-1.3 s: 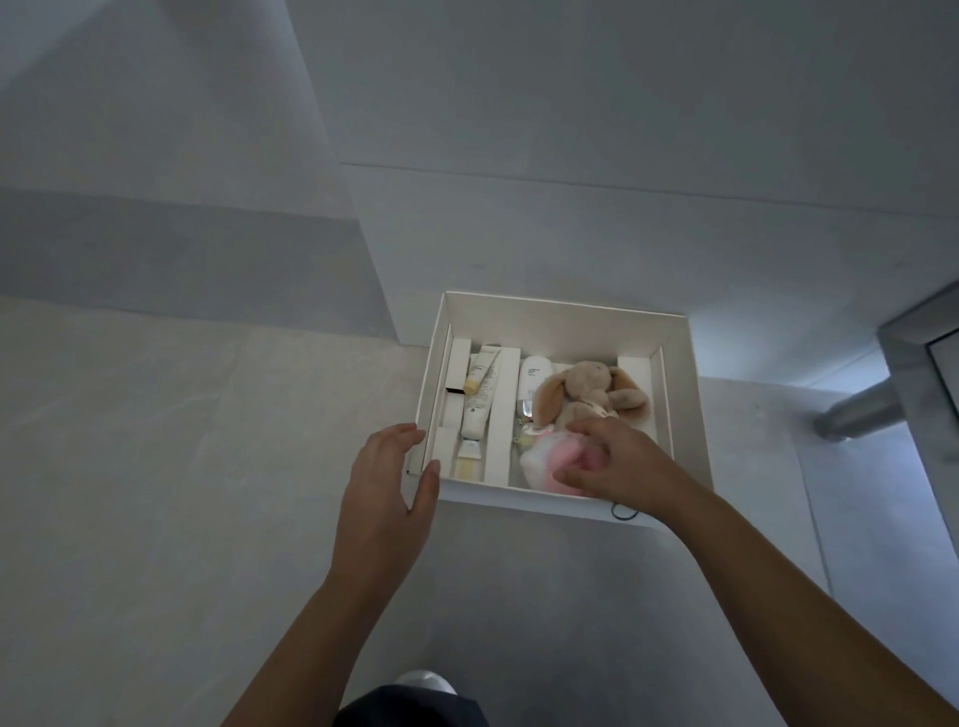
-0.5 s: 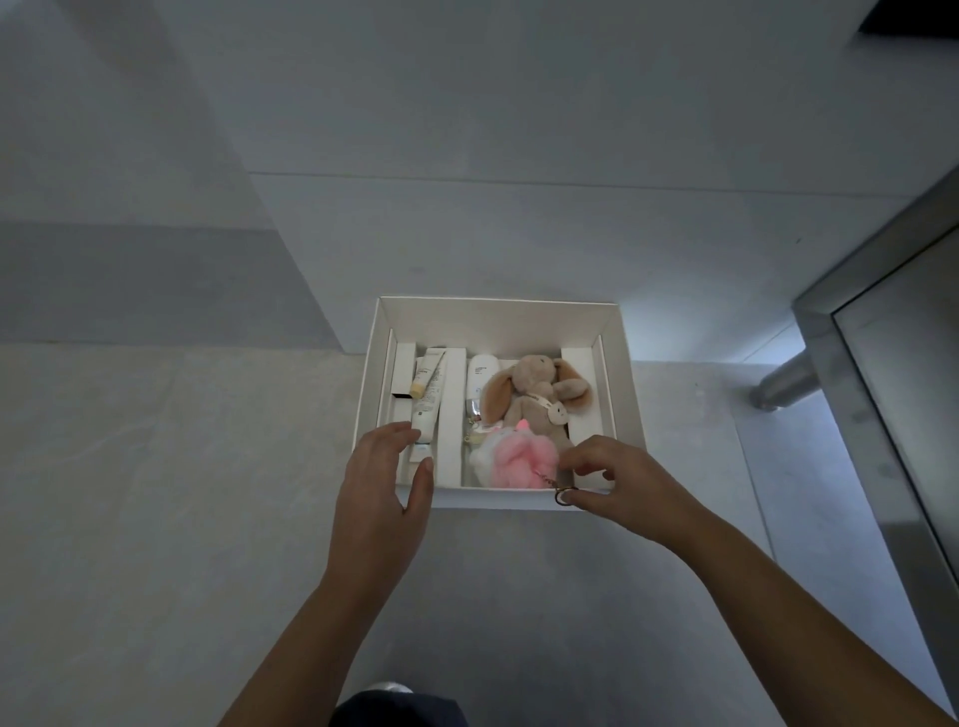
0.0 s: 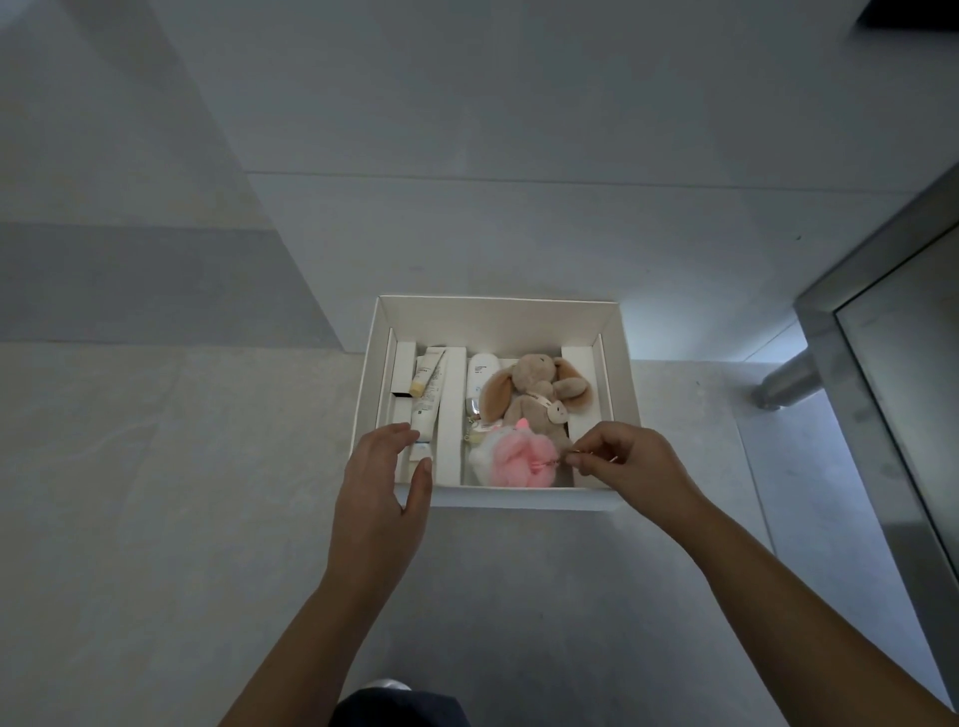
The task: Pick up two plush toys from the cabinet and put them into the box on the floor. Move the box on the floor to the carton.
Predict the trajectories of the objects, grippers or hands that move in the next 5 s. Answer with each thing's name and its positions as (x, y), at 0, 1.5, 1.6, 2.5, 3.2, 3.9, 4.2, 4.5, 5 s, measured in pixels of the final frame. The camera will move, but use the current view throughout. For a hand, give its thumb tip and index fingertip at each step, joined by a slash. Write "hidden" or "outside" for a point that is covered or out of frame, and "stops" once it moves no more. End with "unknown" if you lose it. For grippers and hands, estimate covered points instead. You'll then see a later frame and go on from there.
white open box: (498, 402) (498, 437) (498, 436) (487, 425) (498, 239) hidden hidden hidden hidden
pink and white plush toy: (514, 457) (524, 493) (525, 494) (521, 487) (588, 397) hidden hidden hidden hidden
left hand: (424, 461)/(418, 432) (352, 486)/(354, 450) (354, 478)/(355, 438) (328, 447)/(328, 424) (50, 234)/(74, 197) unknown
right hand: (568, 460)/(567, 457) (636, 447)/(639, 399) (633, 443)/(636, 398) (634, 417)/(619, 370) (845, 266)/(802, 155) unknown

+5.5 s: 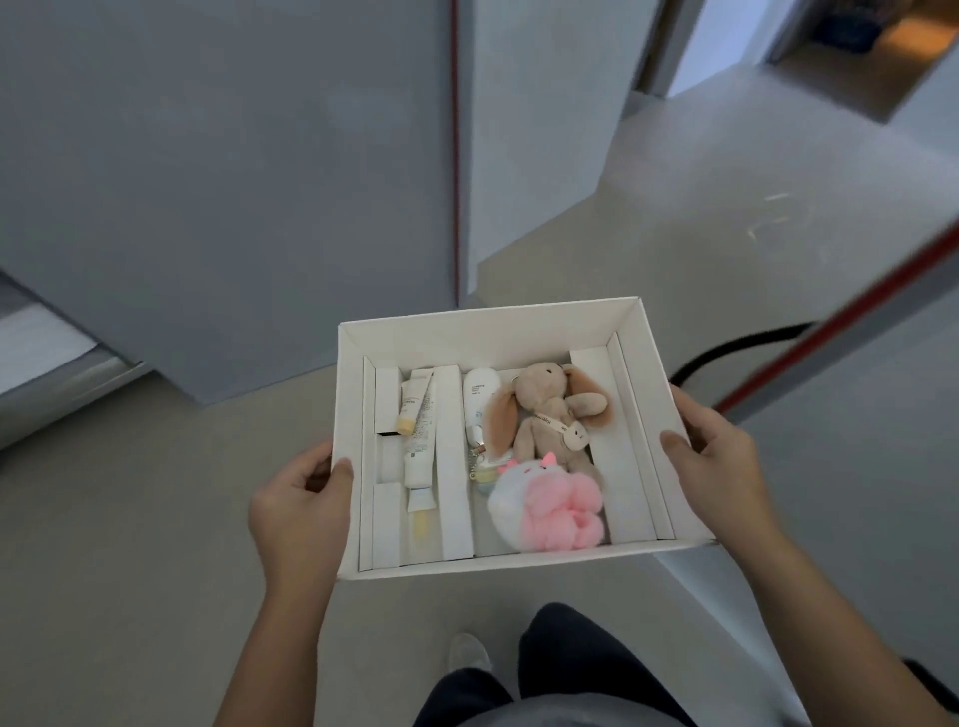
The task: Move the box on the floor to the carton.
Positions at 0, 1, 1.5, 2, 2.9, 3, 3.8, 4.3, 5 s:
white open box: (506, 439) (254, 581) outside hidden hidden hidden hidden hidden hidden
pink and white plush toy: (545, 507) (353, 549) outside outside hidden hidden hidden hidden hidden
left hand: (338, 460)/(346, 435) outside outside unknown
right hand: (667, 438)/(642, 382) (326, 395)/(248, 413) outside unknown

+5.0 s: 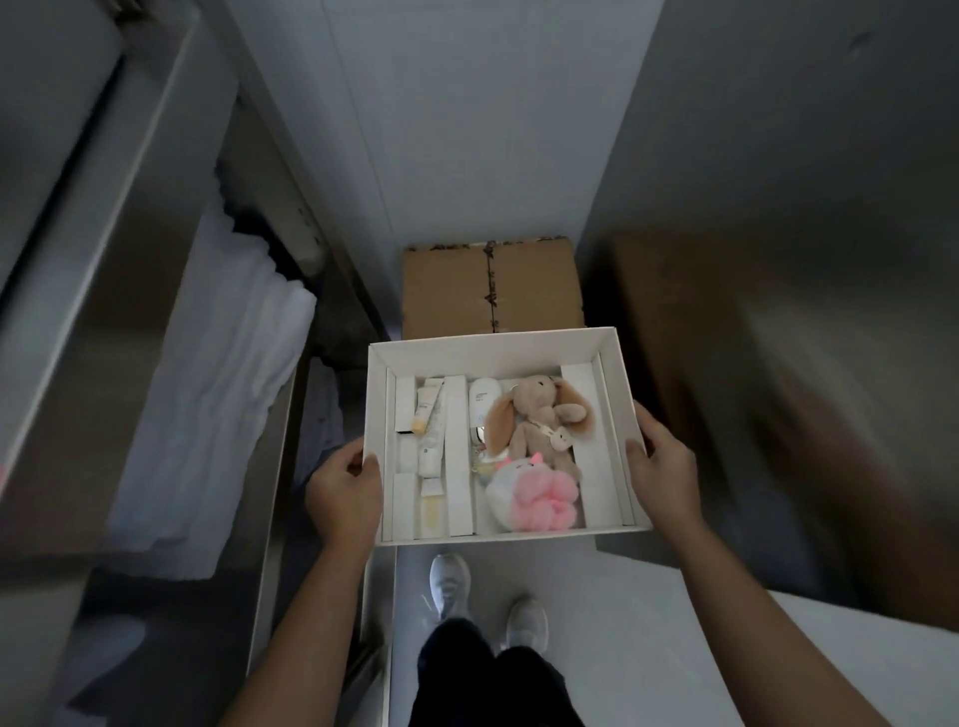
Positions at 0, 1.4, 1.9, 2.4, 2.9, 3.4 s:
white open box: (501, 436) (506, 403) (506, 379) (503, 311) (499, 267) (493, 233)
pink and white plush toy: (532, 496) (533, 455) (531, 428) (528, 352) (523, 305) (516, 268)
left hand: (368, 456)/(368, 437) (417, 490)/(382, 459) (415, 458)/(387, 433) (424, 380)/(399, 360) (425, 338)/(400, 317) (419, 298)/(397, 281)
right hand: (636, 440)/(626, 399) (592, 478)/(626, 426) (595, 450)/(627, 406) (588, 363)/(620, 325) (579, 315)/(607, 280) (568, 276)/(597, 244)

